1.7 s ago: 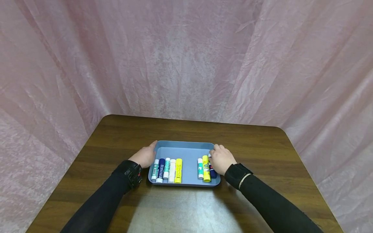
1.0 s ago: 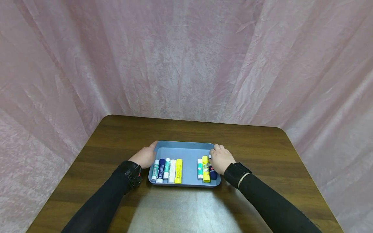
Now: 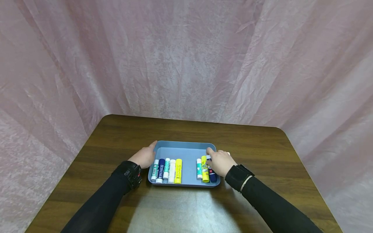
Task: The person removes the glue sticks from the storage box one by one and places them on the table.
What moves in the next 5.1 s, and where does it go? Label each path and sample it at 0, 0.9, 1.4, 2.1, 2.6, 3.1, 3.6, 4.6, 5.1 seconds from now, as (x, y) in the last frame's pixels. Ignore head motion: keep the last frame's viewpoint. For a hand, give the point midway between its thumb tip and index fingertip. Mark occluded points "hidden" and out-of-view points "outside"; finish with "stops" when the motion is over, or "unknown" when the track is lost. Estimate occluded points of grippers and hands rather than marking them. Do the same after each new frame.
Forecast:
dark blue glue stick with white end: (211, 170) (212, 167) (213, 164) (216, 158) (220, 155) (226, 154) (232, 155) (238, 160) (237, 161)
right hand: (204, 159) (205, 155) (206, 152) (209, 147) (214, 144) (221, 143) (227, 143) (232, 148) (231, 151)

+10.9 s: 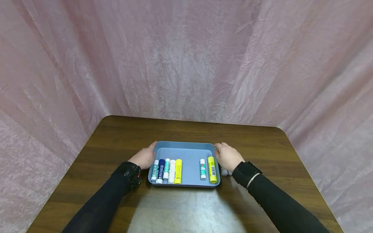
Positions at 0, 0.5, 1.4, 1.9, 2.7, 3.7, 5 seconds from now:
large yellow glue stick: (212, 170) (212, 170) (212, 170) (211, 172) (211, 171) (210, 169) (223, 156)
right hand: (212, 149) (207, 157) (207, 161) (206, 161) (204, 162) (204, 160) (218, 145)

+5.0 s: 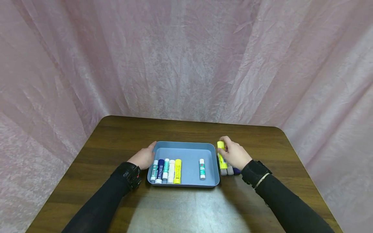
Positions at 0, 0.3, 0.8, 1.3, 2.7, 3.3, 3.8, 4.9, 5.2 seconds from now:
large yellow glue stick: (222, 155) (227, 153) (234, 153) (239, 155) (241, 160) stops
right hand: (217, 145) (222, 143) (229, 143) (232, 144) (234, 151) stops

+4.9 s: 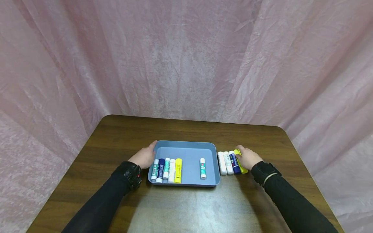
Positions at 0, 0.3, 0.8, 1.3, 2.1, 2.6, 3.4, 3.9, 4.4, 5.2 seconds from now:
right hand: (234, 152) (234, 152) (234, 150) (234, 146) (212, 146) (201, 155) (199, 161) (198, 163) (197, 164) (198, 161)

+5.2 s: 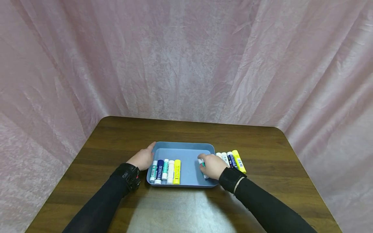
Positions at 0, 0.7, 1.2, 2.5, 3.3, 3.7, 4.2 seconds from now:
small green and white glue stick: (203, 168) (207, 162) (214, 157) (227, 154) (238, 155) (242, 155) (244, 156)
right hand: (197, 162) (201, 156) (208, 151) (222, 148) (232, 147) (236, 147) (239, 149)

